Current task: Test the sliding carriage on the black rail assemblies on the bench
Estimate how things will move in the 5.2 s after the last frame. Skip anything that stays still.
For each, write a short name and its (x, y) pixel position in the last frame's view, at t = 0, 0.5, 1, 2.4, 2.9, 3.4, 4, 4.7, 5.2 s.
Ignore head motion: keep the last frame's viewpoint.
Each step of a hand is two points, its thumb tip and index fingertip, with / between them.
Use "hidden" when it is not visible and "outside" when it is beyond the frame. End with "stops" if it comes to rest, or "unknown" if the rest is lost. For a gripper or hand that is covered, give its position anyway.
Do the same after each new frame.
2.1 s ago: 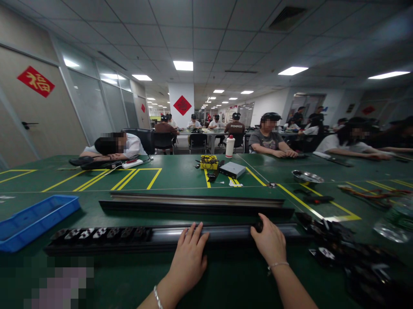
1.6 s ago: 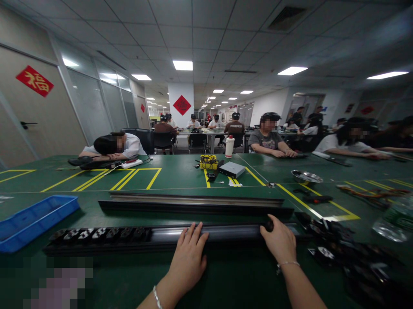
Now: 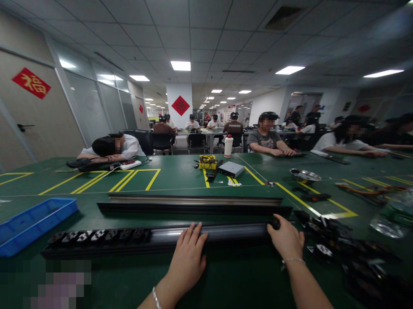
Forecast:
black sliding carriage: (275, 223) (279, 223) (287, 224) (296, 224) (299, 224) (303, 225) stops
left hand: (197, 257)/(208, 235) (197, 257)/(208, 235) (196, 258)/(208, 236) (196, 257)/(207, 235) (200, 254)/(205, 241) (200, 245)/(202, 243) (198, 245)/(201, 244) (196, 247)/(201, 245) (196, 249)/(199, 247)
right hand: (272, 224)/(274, 216) (276, 224)/(278, 216) (279, 223)/(287, 217) (289, 221)/(300, 220) (293, 221)/(303, 220) (297, 221)/(310, 221) (299, 223)/(307, 224) stops

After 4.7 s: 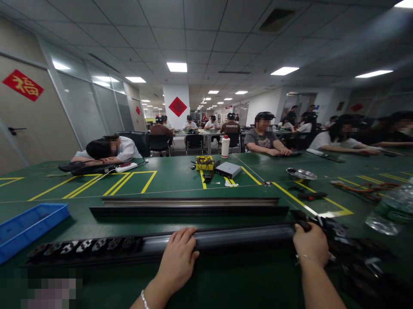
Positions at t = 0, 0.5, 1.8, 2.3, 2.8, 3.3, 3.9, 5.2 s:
black sliding carriage: (137, 243) (137, 243) (137, 243) (137, 243) (137, 243) (137, 243) hidden (143, 232)
long black rail with carriages: (172, 244) (172, 246) (168, 245) (168, 245) (170, 240) (176, 240) (177, 236) (177, 236)
left hand: (193, 251)/(197, 248) (192, 253)/(196, 251) (187, 253)/(189, 252) (187, 252)/(189, 251) (189, 243)/(193, 243) (170, 231)/(168, 219) (144, 231)/(142, 221) (148, 231)/(145, 225)
right hand: (299, 222)/(305, 223) (298, 221)/(304, 224) (302, 222)/(312, 229) (308, 229)/(308, 221) (271, 219)/(272, 212) (240, 221)/(237, 216) stops

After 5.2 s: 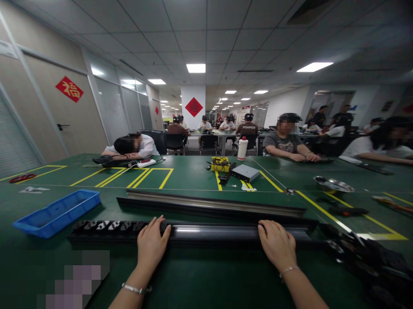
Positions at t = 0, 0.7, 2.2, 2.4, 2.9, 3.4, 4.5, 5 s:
black sliding carriage: (164, 227) (167, 227) (172, 227) (173, 227) (176, 228) (178, 227) (185, 227) (185, 227)
left hand: (166, 226)/(163, 219) (169, 227)/(162, 218) (174, 230)/(167, 217) (174, 230)/(167, 218) (175, 231)/(171, 219) (176, 231)/(173, 219) (185, 235)/(181, 221) (185, 235)/(182, 222)

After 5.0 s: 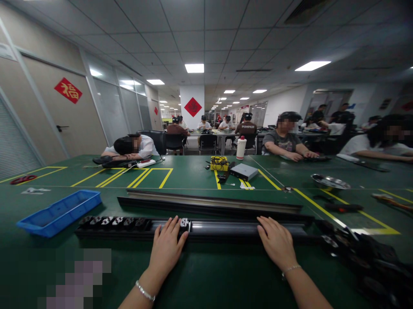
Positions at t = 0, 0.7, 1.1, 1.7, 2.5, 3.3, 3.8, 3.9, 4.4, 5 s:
black sliding carriage: (185, 224) (186, 224) (188, 224) (192, 225) (197, 225) (199, 225) (201, 225) (202, 225) (203, 224) (207, 225)
left hand: (185, 232)/(182, 220) (186, 235)/(183, 221) (187, 236)/(184, 221) (189, 240)/(189, 225) (191, 242)/(193, 227) (191, 242)/(195, 227) (191, 244)/(197, 227) (191, 244)/(198, 226) (193, 248)/(199, 227) (198, 247)/(203, 227)

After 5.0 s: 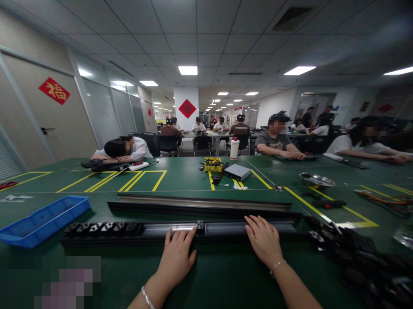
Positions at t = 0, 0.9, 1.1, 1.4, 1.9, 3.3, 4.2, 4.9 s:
black sliding carriage: (200, 227) (205, 227) (205, 227) (206, 227) (209, 226) (215, 226) (219, 227) (222, 227)
left hand: (191, 250)/(196, 229) (197, 242)/(201, 230) (198, 242)/(202, 230) (198, 242)/(203, 230) (199, 243)/(204, 230) (205, 243)/(211, 229) (209, 242)/(215, 230) (210, 244)/(217, 229)
right hand: (248, 226)/(245, 218) (245, 227)/(241, 218) (245, 227)/(242, 218) (245, 227)/(241, 218) (245, 227)/(241, 219) (245, 227)/(242, 219) (245, 227)/(242, 219) (231, 239)/(225, 232)

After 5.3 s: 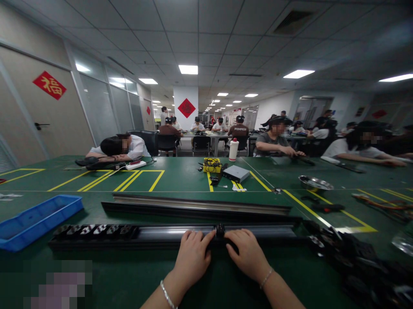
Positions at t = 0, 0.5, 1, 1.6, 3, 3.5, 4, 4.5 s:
black sliding carriage: (220, 230) (223, 231) (224, 231) (232, 230) (245, 230) (250, 230) (252, 230) (254, 230)
right hand: (229, 245)/(223, 239) (232, 242)/(225, 240) (239, 245)/(227, 241) (247, 242)/(238, 241) (257, 235)/(251, 240) (262, 234)/(256, 239) (263, 233)/(258, 239) (265, 232)/(259, 238)

